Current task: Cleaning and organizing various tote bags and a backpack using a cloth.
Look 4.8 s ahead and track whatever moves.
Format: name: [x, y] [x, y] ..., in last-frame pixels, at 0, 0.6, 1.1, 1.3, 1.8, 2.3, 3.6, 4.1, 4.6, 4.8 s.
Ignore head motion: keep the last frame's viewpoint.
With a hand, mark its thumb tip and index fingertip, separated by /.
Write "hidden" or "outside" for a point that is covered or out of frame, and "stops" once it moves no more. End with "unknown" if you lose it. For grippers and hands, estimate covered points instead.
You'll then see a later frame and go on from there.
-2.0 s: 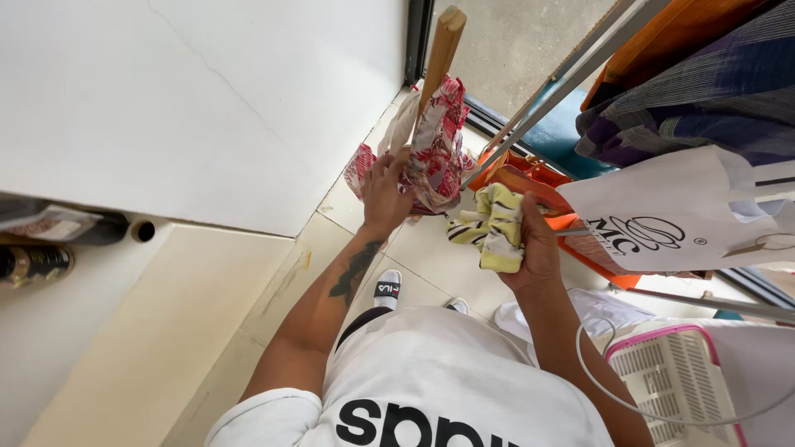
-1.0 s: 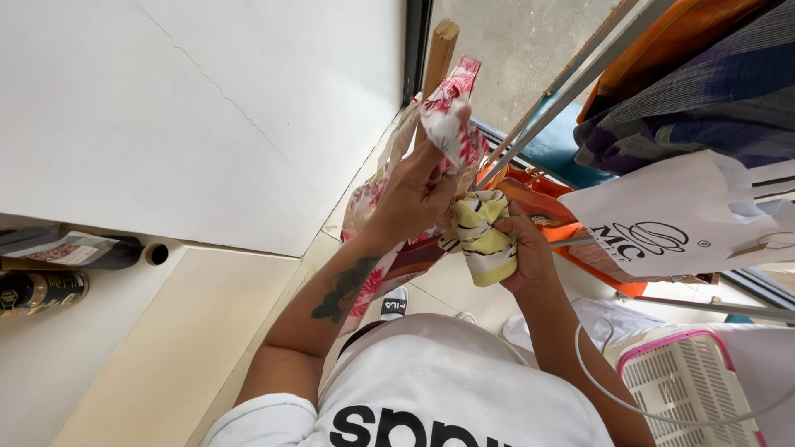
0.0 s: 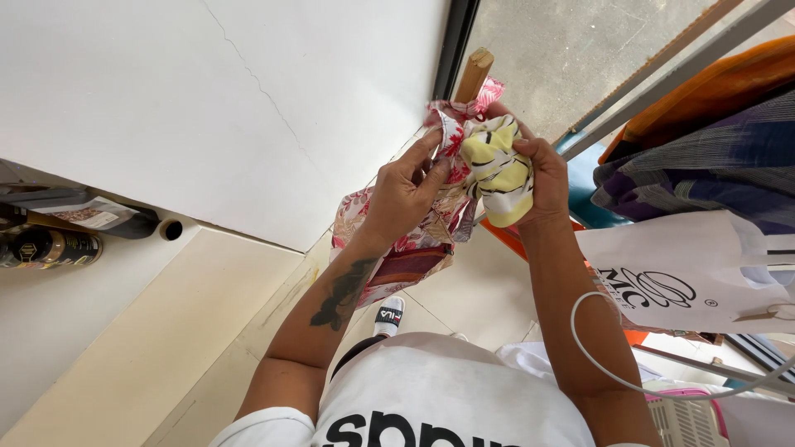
yellow patterned cloth: [499, 169] [521, 189] [517, 265] [549, 272] [575, 250] [554, 266] [526, 307] [551, 310] [593, 252] [549, 266]
red and white floral tote bag: [422, 223] [439, 213] [459, 247] [483, 258] [496, 283] [473, 258] [478, 269] [501, 287] [516, 282] [508, 271]
left hand: [444, 161]/[446, 131] [450, 160]/[457, 154] [504, 249]/[498, 190] [501, 291]/[489, 183] [489, 267]/[492, 260] [478, 242]/[482, 231] [492, 264]/[498, 220] [515, 282]/[504, 271] [552, 226]/[553, 239] [548, 208]/[550, 226]
right hand: [519, 146]/[498, 105] [543, 167]/[518, 124] [511, 239]/[506, 222] [565, 233]/[551, 214] [597, 228]/[628, 211] [561, 265]/[579, 252] [524, 271]/[522, 257] [531, 273]/[535, 252] [641, 247]/[647, 230] [547, 259]/[569, 248]

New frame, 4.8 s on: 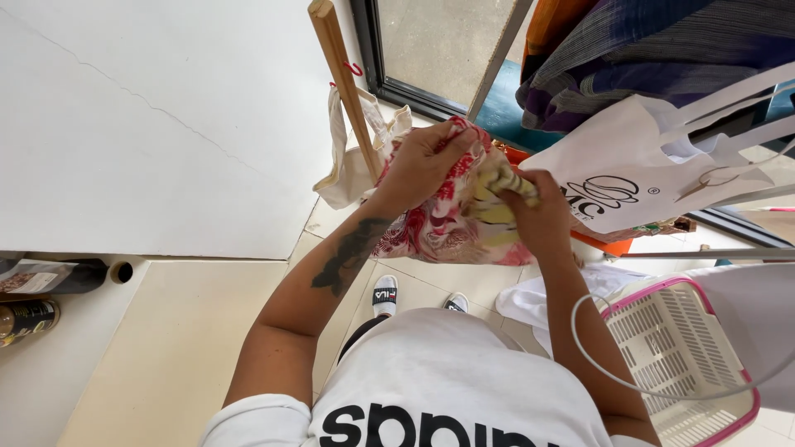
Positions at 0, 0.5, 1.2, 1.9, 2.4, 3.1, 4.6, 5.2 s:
yellow patterned cloth: [502, 199] [507, 203] [505, 216] [499, 178] [487, 164] [474, 222] [458, 257] [468, 232]
red and white floral tote bag: [447, 211] [447, 204] [438, 200] [427, 201] [418, 191] [400, 240] [420, 169] [426, 177]
left hand: [467, 136]/[474, 155] [450, 138]/[456, 163] [440, 219]/[435, 205] [453, 156]/[461, 160] [424, 143]/[435, 141] [451, 200]/[446, 172] [434, 155]/[432, 155] [427, 179]/[432, 159]
right hand: [498, 193]/[516, 176] [508, 196]/[525, 183] [495, 188]/[493, 170] [500, 165]/[507, 145] [489, 162]/[491, 137] [459, 213]/[456, 147] [449, 263]/[450, 243] [472, 217]/[473, 215]

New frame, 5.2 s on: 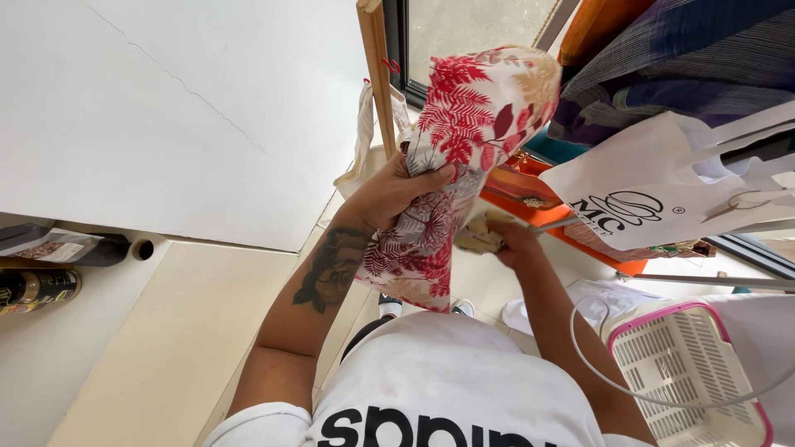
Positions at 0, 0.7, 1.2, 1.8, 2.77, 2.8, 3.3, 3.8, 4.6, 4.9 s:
yellow patterned cloth: [481, 233] [512, 201] [488, 256] [504, 233] [515, 228] [516, 228] [528, 219] [533, 211] [523, 220] [536, 183]
red and white floral tote bag: [447, 174] [441, 199] [430, 231] [440, 219] [457, 217] [457, 217] [467, 218] [482, 205] [444, 211] [443, 226]
left hand: [449, 176]/[454, 156] [451, 210]/[454, 202] [455, 228]/[441, 223] [438, 210]/[433, 197] [426, 228]/[429, 209] [425, 230]/[426, 222] [445, 250]/[437, 221] [443, 236]/[437, 231] [469, 190]/[471, 118] [479, 161]/[490, 136]
right hand: [486, 219]/[487, 217] [527, 207]/[527, 170] [466, 248]/[452, 185] [490, 226]/[486, 204] [510, 221]/[497, 191] [512, 219]/[500, 190] [527, 204]/[524, 169] [530, 191]/[537, 163] [511, 200]/[523, 171] [564, 160]/[564, 142]

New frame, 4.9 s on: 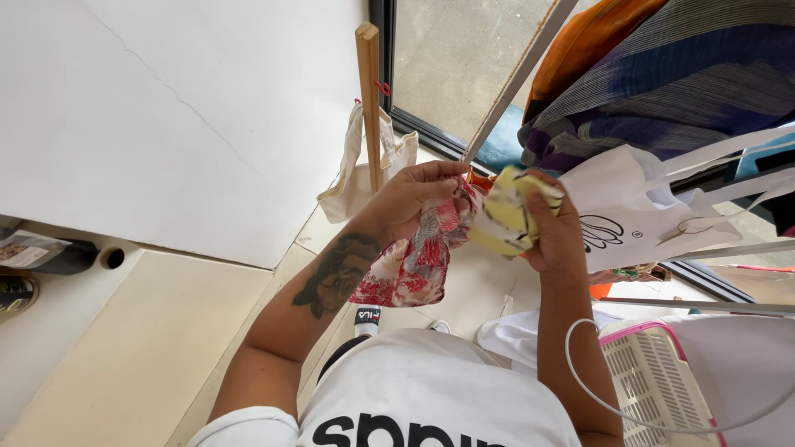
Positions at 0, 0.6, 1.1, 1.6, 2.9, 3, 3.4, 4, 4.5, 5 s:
yellow patterned cloth: [509, 212] [472, 273] [470, 249] [485, 249] [470, 266] [479, 264] [505, 260] [486, 269] [482, 263] [474, 258]
red and white floral tote bag: [420, 251] [439, 224] [406, 232] [433, 281] [416, 277] [421, 273] [446, 268] [448, 243] [432, 268] [399, 268]
left hand: [455, 191]/[467, 167] [460, 185]/[466, 154] [449, 202]/[451, 155] [460, 257]/[453, 180] [433, 234]/[465, 165] [427, 225]/[458, 162] [471, 212]/[467, 158] [470, 234]/[467, 191] [455, 207]/[460, 186] [458, 223]/[474, 202]
right hand: [536, 192]/[536, 175] [448, 263]/[454, 209] [472, 206]/[474, 192] [475, 214]/[480, 198] [462, 255]/[446, 219] [475, 251]/[459, 220] [513, 233]/[497, 210] [476, 255]/[466, 217] [459, 228]/[470, 195] [460, 249]/[465, 169]

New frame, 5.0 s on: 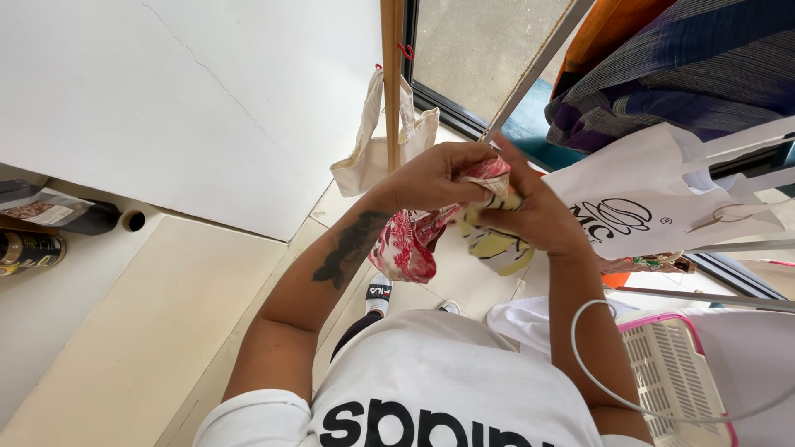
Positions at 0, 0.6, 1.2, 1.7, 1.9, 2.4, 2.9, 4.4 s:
yellow patterned cloth: [497, 231] [471, 222] [468, 215] [509, 207] [507, 220] [508, 217] [527, 184] [464, 179]
red and white floral tote bag: [420, 236] [419, 221] [424, 220] [433, 218] [440, 217] [436, 209] [426, 223] [389, 218]
left hand: [485, 191]/[503, 171] [461, 181]/[473, 163] [451, 140]/[464, 133] [459, 169]/[464, 121] [459, 186]/[473, 118] [429, 146]/[445, 129] [446, 161]/[452, 147] [427, 156]/[435, 139]
right hand: [483, 221]/[495, 137] [458, 198]/[455, 160] [449, 199]/[460, 170] [513, 167]/[520, 157] [481, 200]/[483, 175] [487, 190]/[488, 179] [530, 150]/[542, 127] [448, 151]/[451, 130]

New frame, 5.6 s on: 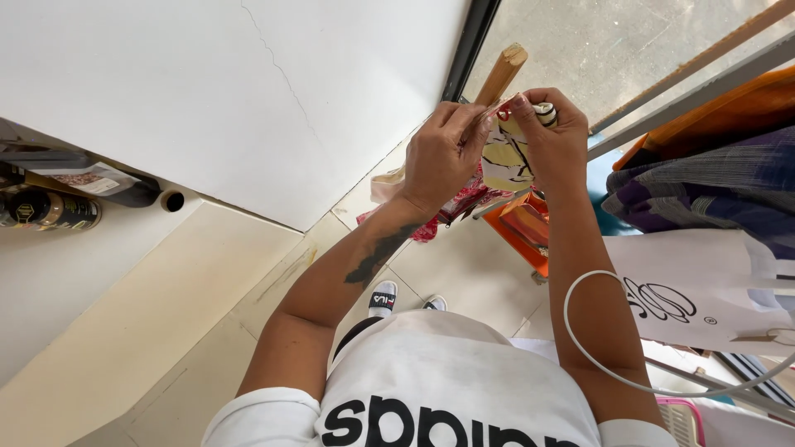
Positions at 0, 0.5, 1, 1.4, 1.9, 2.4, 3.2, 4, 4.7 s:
yellow patterned cloth: [509, 151] [507, 163] [514, 159] [515, 140] [511, 146] [507, 149] [494, 211] [453, 263] [431, 242]
red and white floral tote bag: [457, 205] [453, 212] [450, 206] [462, 194] [463, 193] [461, 194] [449, 186] [445, 201] [442, 194]
left hand: [488, 122]/[487, 113] [499, 134]/[493, 106] [494, 130]/[482, 114] [481, 116]/[489, 101] [488, 121]/[486, 104] [473, 123]/[481, 106] [438, 218]/[423, 185] [439, 170]/[429, 129] [468, 153]/[472, 136]
right hand: [514, 94]/[518, 101] [508, 105]/[502, 103] [508, 116]/[515, 106] [512, 104]/[518, 90] [503, 102]/[512, 97] [498, 109]/[506, 103] [489, 188]/[503, 179] [433, 231]/[442, 210] [437, 213]/[443, 209]

